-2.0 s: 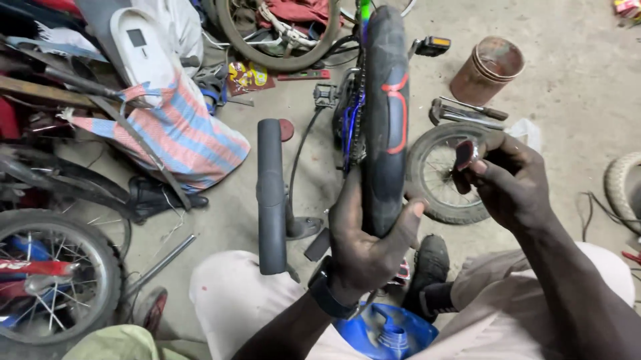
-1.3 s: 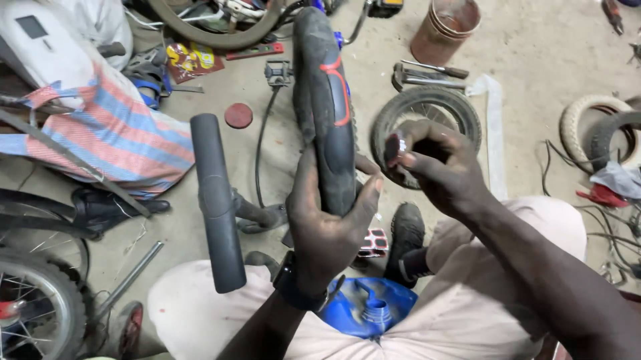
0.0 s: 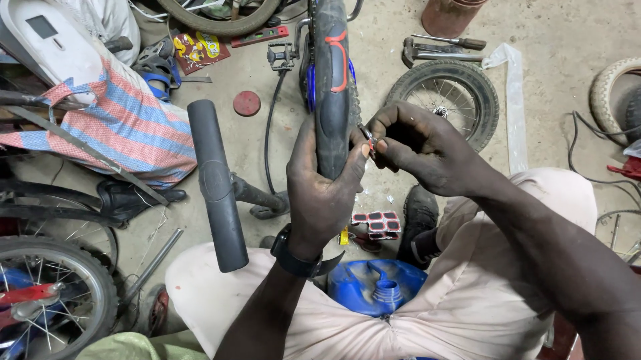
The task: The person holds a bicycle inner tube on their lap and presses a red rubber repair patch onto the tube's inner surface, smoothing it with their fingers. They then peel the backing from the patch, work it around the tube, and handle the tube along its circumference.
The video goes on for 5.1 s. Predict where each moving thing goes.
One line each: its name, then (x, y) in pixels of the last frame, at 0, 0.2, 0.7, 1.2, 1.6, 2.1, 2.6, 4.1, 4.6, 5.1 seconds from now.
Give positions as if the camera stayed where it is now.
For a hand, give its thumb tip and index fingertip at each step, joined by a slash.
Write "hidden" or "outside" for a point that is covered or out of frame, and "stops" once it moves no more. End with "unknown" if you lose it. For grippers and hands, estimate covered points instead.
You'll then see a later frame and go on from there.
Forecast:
black bicycle inner tube: (332, 88) (329, 88) (333, 90) (320, 90) (296, 96) (297, 92) (297, 91) (307, 96) (319, 93) (312, 89)
red and black rubber repair patch: (368, 143) (369, 143) (370, 144) (367, 141) (340, 130) (349, 129) (352, 134) (367, 141) stops
silver foil patch backing: (368, 135) (370, 134) (372, 137) (374, 138) (383, 113) hidden hidden (378, 136) (386, 129) (387, 132)
left hand: (367, 152)/(351, 127) (367, 149)/(344, 116) (366, 156)/(353, 130) (358, 150)/(341, 117) (328, 142)/(306, 104) (341, 142)/(306, 97) (346, 149)/(323, 116) (355, 158)/(325, 111) (363, 154)/(336, 116) (353, 152)/(326, 108)
right hand: (379, 149)/(378, 144) (379, 145)/(378, 140) (381, 143)/(377, 142) (384, 135)/(377, 134) (393, 117)/(408, 115) (368, 152)/(368, 138) (365, 156)/(365, 143) (388, 140)/(392, 138) (400, 131)/(410, 127) (389, 146)/(396, 125)

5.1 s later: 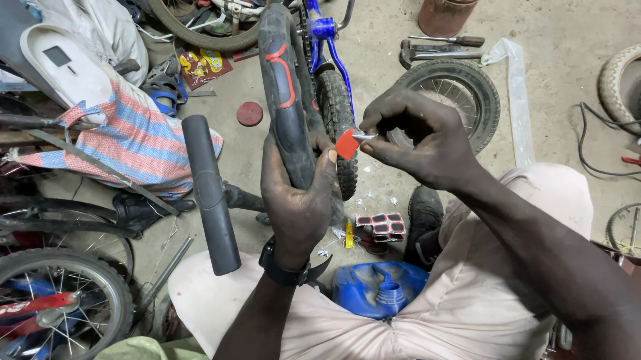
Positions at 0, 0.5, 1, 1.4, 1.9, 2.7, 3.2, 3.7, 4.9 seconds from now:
black bicycle inner tube: (286, 100) (293, 94) (306, 105) (296, 101) (274, 116) (294, 103) (311, 103) (314, 106) (303, 118)
red and black rubber repair patch: (347, 145) (348, 141) (354, 154) (351, 147) (335, 143) (351, 145) (358, 155) (360, 164) (354, 152)
left hand: (331, 157)/(301, 118) (332, 152)/(311, 128) (338, 160)/(317, 134) (331, 157)/(314, 135) (320, 158)/(290, 120) (338, 162)/(309, 127) (344, 170)/(325, 131) (343, 164)/(328, 132) (331, 159)/(316, 131)
right hand: (367, 150)/(371, 130) (367, 140)/(367, 132) (372, 139)/(367, 139) (375, 129)/(369, 127) (453, 262)/(478, 256) (401, 122)/(399, 113) (365, 136)/(357, 134) (366, 147)/(369, 152) (366, 132)/(363, 133)

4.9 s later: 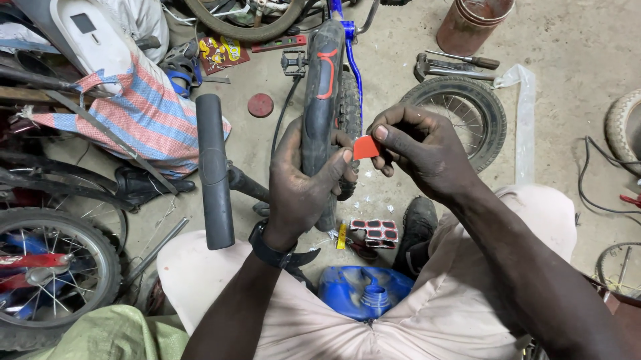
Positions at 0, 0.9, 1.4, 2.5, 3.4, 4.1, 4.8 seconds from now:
black bicycle inner tube: (322, 108) (335, 113) (337, 96) (329, 94) (326, 96) (319, 91) (319, 88)
red and black rubber repair patch: (366, 148) (382, 116) (374, 117) (371, 121) (362, 128) (357, 132) (346, 130)
left hand: (343, 151)/(332, 122) (348, 161)/(342, 118) (366, 176)/(350, 122) (366, 177)/(346, 122) (367, 177)/(350, 126) (366, 169)/(345, 125) (345, 154)/(353, 128)
right hand: (379, 131)/(376, 132) (409, 115)/(406, 117) (396, 125)/(398, 122) (391, 133)/(399, 128) (376, 150)/(384, 145) (363, 154)/(376, 148) (346, 154)/(352, 146)

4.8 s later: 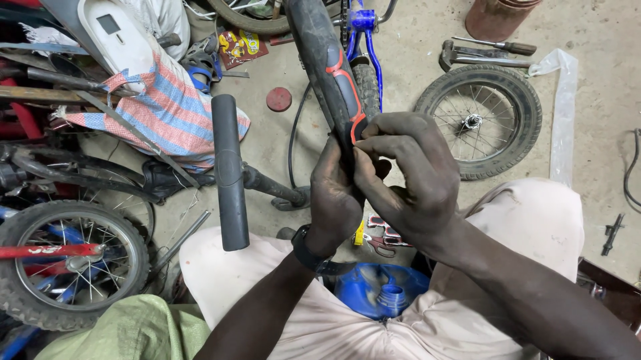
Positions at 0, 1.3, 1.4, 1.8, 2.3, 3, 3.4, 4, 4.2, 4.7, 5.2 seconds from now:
black bicycle inner tube: (333, 85) (340, 100) (341, 105) (341, 100) (357, 97) (398, 106) (398, 106) (389, 106) (382, 106) (362, 104) (348, 112)
red and black rubber repair patch: (360, 130) (348, 125) (349, 124) (339, 138) (344, 168) (354, 190) (356, 186) (370, 175) (371, 169) (356, 156) (343, 150)
left hand: (359, 153)/(368, 126) (361, 171)/(359, 122) (350, 161)/(362, 122) (343, 147)/(355, 135) (354, 166)/(347, 161) (357, 187)/(355, 142) (362, 183)/(355, 141) (359, 181)/(360, 134) (355, 196)/(356, 132) (332, 176)/(347, 123) (317, 164)/(344, 121)
right hand: (359, 155)/(365, 147) (373, 160)/(359, 130) (373, 156)/(355, 133) (363, 173)/(345, 154) (380, 164)/(372, 155) (379, 185)/(388, 144) (376, 187)/(387, 134) (371, 166)/(379, 119) (374, 154)/(379, 120) (356, 182)/(359, 107) (356, 176)/(349, 104)

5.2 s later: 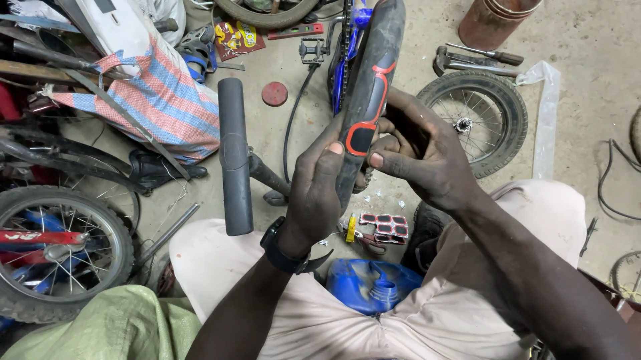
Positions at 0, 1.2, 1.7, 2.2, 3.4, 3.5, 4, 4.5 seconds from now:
black bicycle inner tube: (369, 100) (355, 115) (367, 105) (378, 100) (374, 94) (360, 94) (251, 81) (297, 90)
red and black rubber repair patch: (361, 139) (369, 130) (380, 133) (387, 135) (366, 143) (352, 139) (247, 129) (284, 133)
left hand: (336, 151)/(362, 110) (356, 168)/(352, 106) (367, 176)/(355, 109) (375, 171)/(366, 106) (351, 140)/(366, 105) (337, 138)/(353, 104) (228, 129)/(278, 110) (265, 126)/(313, 114)
right hand: (374, 164)/(368, 94) (380, 145)/(391, 135) (383, 156)/(400, 137) (391, 149)/(407, 124) (385, 130)/(389, 96) (395, 117)/(382, 92) (399, 129)/(388, 115) (387, 140)/(376, 127)

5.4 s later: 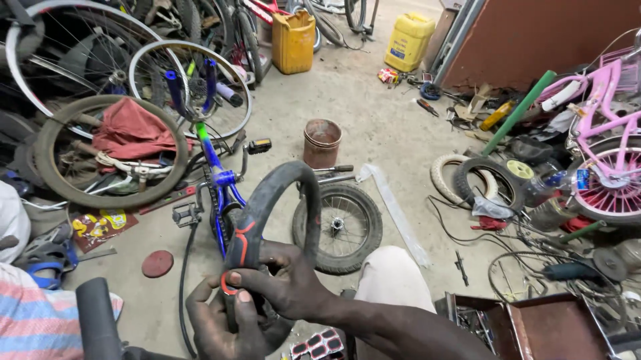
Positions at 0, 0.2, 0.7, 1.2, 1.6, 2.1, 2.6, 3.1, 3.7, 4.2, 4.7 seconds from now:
black bicycle inner tube: (255, 222) (252, 222) (216, 243) (170, 225) (187, 231) (202, 233) (189, 247) (191, 248) (231, 241) stops
red and black rubber repair patch: (230, 283) (232, 287) (225, 331) (224, 327) (225, 315) (228, 315) (227, 342) (238, 337) (251, 324) stops
left hand: (243, 301)/(220, 281) (245, 303)/(221, 274) (238, 300)/(236, 270) (210, 312)/(198, 271) (224, 318)/(219, 270) (240, 317)/(232, 277) (213, 318)/(220, 283) (222, 321)/(218, 277) (234, 315)/(230, 277) (234, 310)/(228, 276) (236, 306)/(227, 276)
right hand: (236, 280)/(234, 281) (236, 285)/(223, 282) (236, 343)/(235, 329) (242, 349)/(238, 321) (241, 338)/(237, 335) (246, 337)/(265, 343) (246, 358)/(255, 356) (249, 359)/(249, 351) (248, 342)/(264, 339) stops

